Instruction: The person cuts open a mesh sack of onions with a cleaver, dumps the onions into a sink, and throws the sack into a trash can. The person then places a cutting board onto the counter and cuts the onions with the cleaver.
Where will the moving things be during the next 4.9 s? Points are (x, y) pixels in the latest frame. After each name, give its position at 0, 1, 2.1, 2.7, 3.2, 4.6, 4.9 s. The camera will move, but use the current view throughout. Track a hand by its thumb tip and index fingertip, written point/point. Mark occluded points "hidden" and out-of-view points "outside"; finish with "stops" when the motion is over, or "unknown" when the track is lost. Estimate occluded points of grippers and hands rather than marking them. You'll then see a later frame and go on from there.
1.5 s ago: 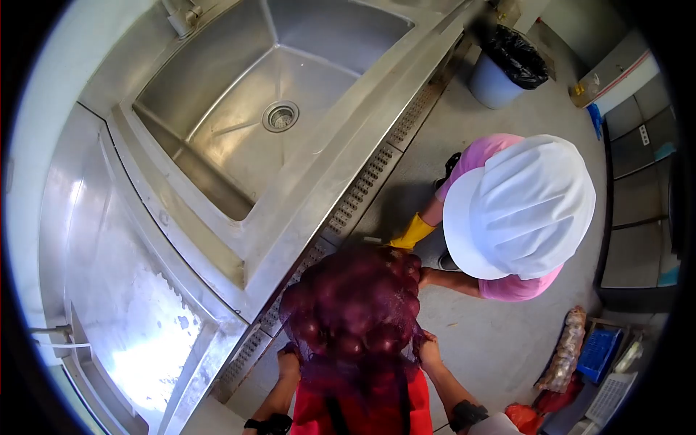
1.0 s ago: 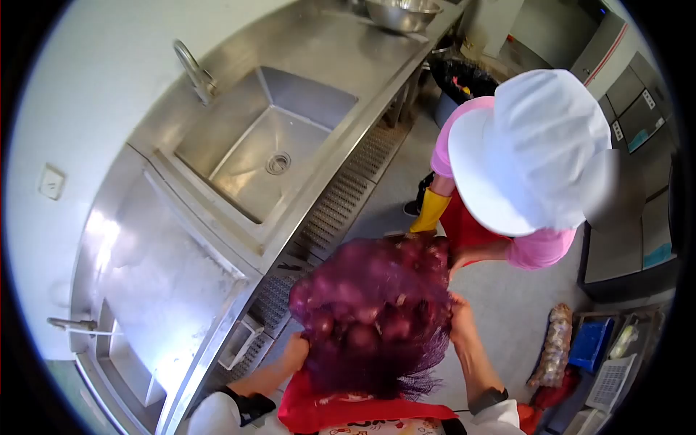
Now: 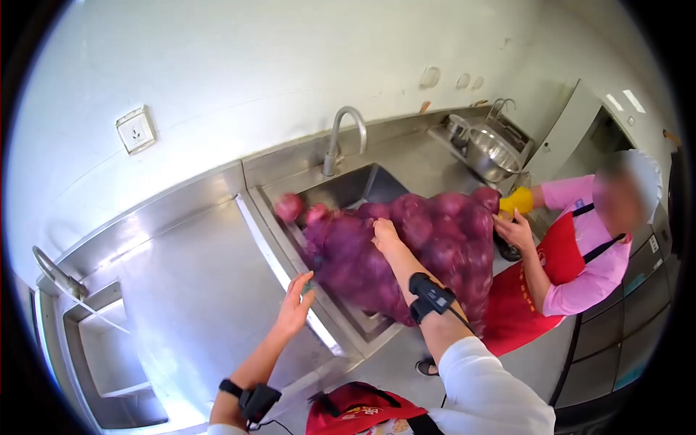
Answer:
purple mesh onion sack: (400, 252) (450, 221) (421, 210) (458, 206) (498, 217) (442, 234) (440, 234)
left hand: (311, 291)/(307, 274) (438, 238)/(435, 226) (433, 230)/(431, 227) (454, 255)/(454, 255) (492, 272)/(480, 273) (423, 276)/(420, 279) (419, 275)/(415, 274)
right hand: (376, 215)/(376, 213) (474, 289)/(472, 286) (430, 193)/(426, 194) (454, 185)/(458, 188) (499, 184)/(503, 190) (437, 208)/(429, 210) (443, 213)/(438, 217)

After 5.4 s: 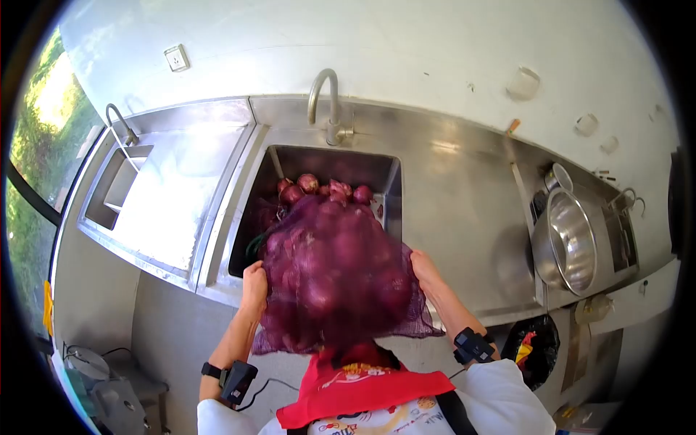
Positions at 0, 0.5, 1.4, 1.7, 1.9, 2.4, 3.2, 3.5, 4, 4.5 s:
purple mesh onion sack: (337, 277) (361, 323) (371, 318) (364, 311) (357, 281) (354, 236) (354, 242) (338, 234) (344, 215) (361, 226)
left hand: (264, 273)/(275, 266) (254, 298)/(267, 288) (269, 301)/(278, 293) (224, 249)/(228, 250) (224, 193)/(225, 193) (322, 296)/(326, 253) (260, 124)/(268, 123) (257, 123)/(271, 115) (299, 230)/(303, 160) (346, 231)/(349, 222)
right hand: (406, 256)/(396, 256) (454, 265)/(445, 267) (420, 354)/(418, 343) (450, 316)/(436, 312) (509, 230)/(493, 232) (483, 202)/(475, 201) (406, 283)/(420, 261) (392, 251)/(404, 228) (369, 177)/(371, 166) (461, 221)/(472, 202)

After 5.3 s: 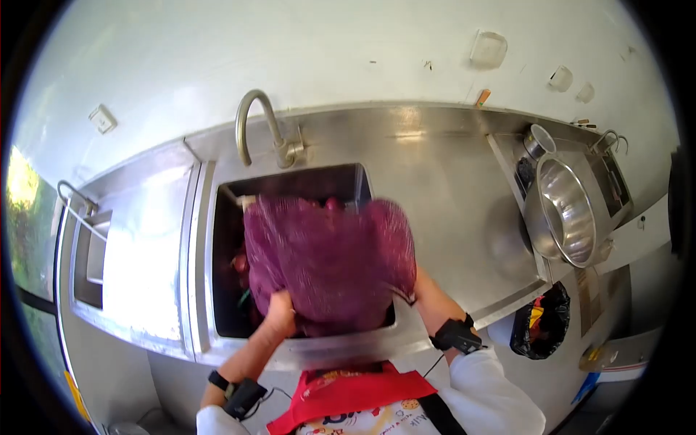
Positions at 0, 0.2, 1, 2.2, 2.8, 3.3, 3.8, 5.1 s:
purple mesh onion sack: (328, 263) (301, 240) (294, 229) (420, 105) (498, 248) (383, 317) (416, 333) (548, 321)
left hand: (298, 281)/(311, 278) (238, 266)/(251, 250) (267, 261)/(267, 247) (287, 195)/(271, 151) (318, 322)/(313, 297) (241, 270)/(244, 242) (405, 395)/(424, 385) (325, 418)/(319, 410)
right hand: (363, 237)/(378, 200) (337, 223)/(358, 179) (275, 279)/(296, 245) (420, 39)/(385, 30) (558, 314)/(538, 264) (458, 379)/(456, 357) (441, 382)/(453, 364) (552, 337)/(552, 336)

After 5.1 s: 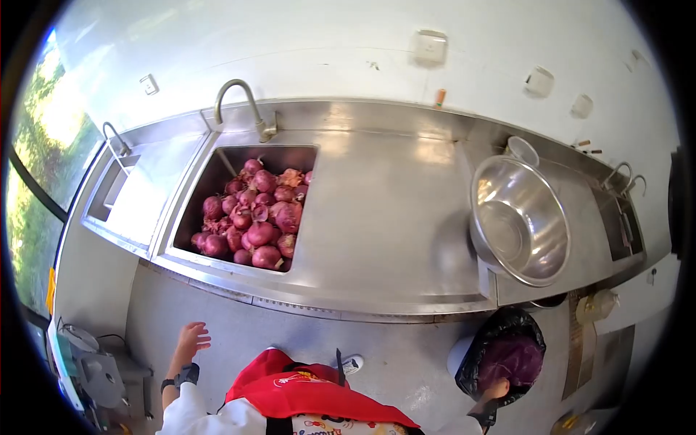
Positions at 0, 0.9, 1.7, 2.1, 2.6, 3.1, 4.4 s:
red onion: (261, 233) (261, 233) (228, 222) (219, 219) (219, 219) (219, 219) hidden
left hand: (200, 327)/(204, 324) (148, 300)/(151, 301) (185, 228)/(186, 225) (180, 235)/(183, 234) (200, 230)/(202, 231) (308, 280)/(312, 280) (347, 387)/(350, 387)
right hand: (503, 376)/(504, 375) (250, 247)/(265, 229) (215, 220)/(218, 197) (206, 170)/(207, 170) (67, 198)/(74, 215) unknown

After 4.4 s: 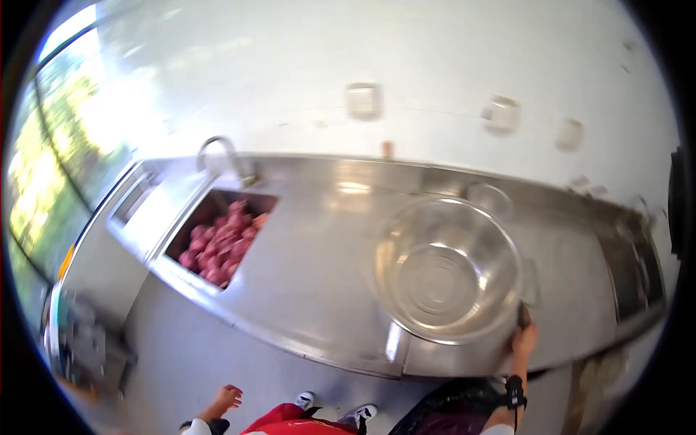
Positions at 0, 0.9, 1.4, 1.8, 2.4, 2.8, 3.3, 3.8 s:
steel cleaver: (529, 291) (223, 312) (122, 282) (103, 319) (95, 289) (93, 286) (84, 304) (77, 319)
turquoise cloth: hidden (58, 307) (58, 307) (58, 307) (58, 307) (54, 304) hidden (44, 328)
left hand: (238, 391)/(242, 393) (196, 434)/outside (109, 407)/(112, 407) unknown
right hand: (521, 330)/(531, 323) (367, 402)/(385, 396) (137, 319)/(137, 317) (109, 327)/(111, 326) (98, 300)/(100, 300) (95, 295)/(96, 295) (86, 312)/(87, 313) (78, 327)/(78, 329)

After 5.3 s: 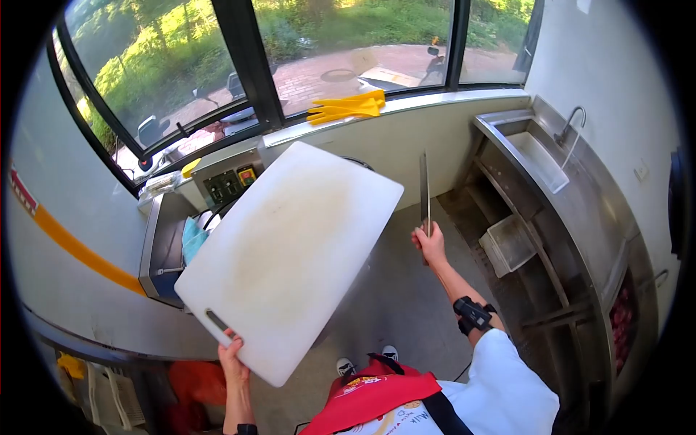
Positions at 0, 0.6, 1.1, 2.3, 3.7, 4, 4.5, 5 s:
steel cleaver: (425, 194) (423, 178) (554, 310) hidden hidden hidden hidden hidden
white cutting board: (291, 256) (296, 274) (428, 287) (607, 384) (614, 385) stops
left hand: (240, 343)/(233, 328) (235, 346)/(224, 326) (373, 323)/(372, 294) (625, 357)/(626, 354) (627, 355)/(634, 345) (628, 356)/(635, 344) unknown
right hand: (417, 228)/(421, 228) (415, 218)/(419, 214) (523, 339)/(525, 337) unknown

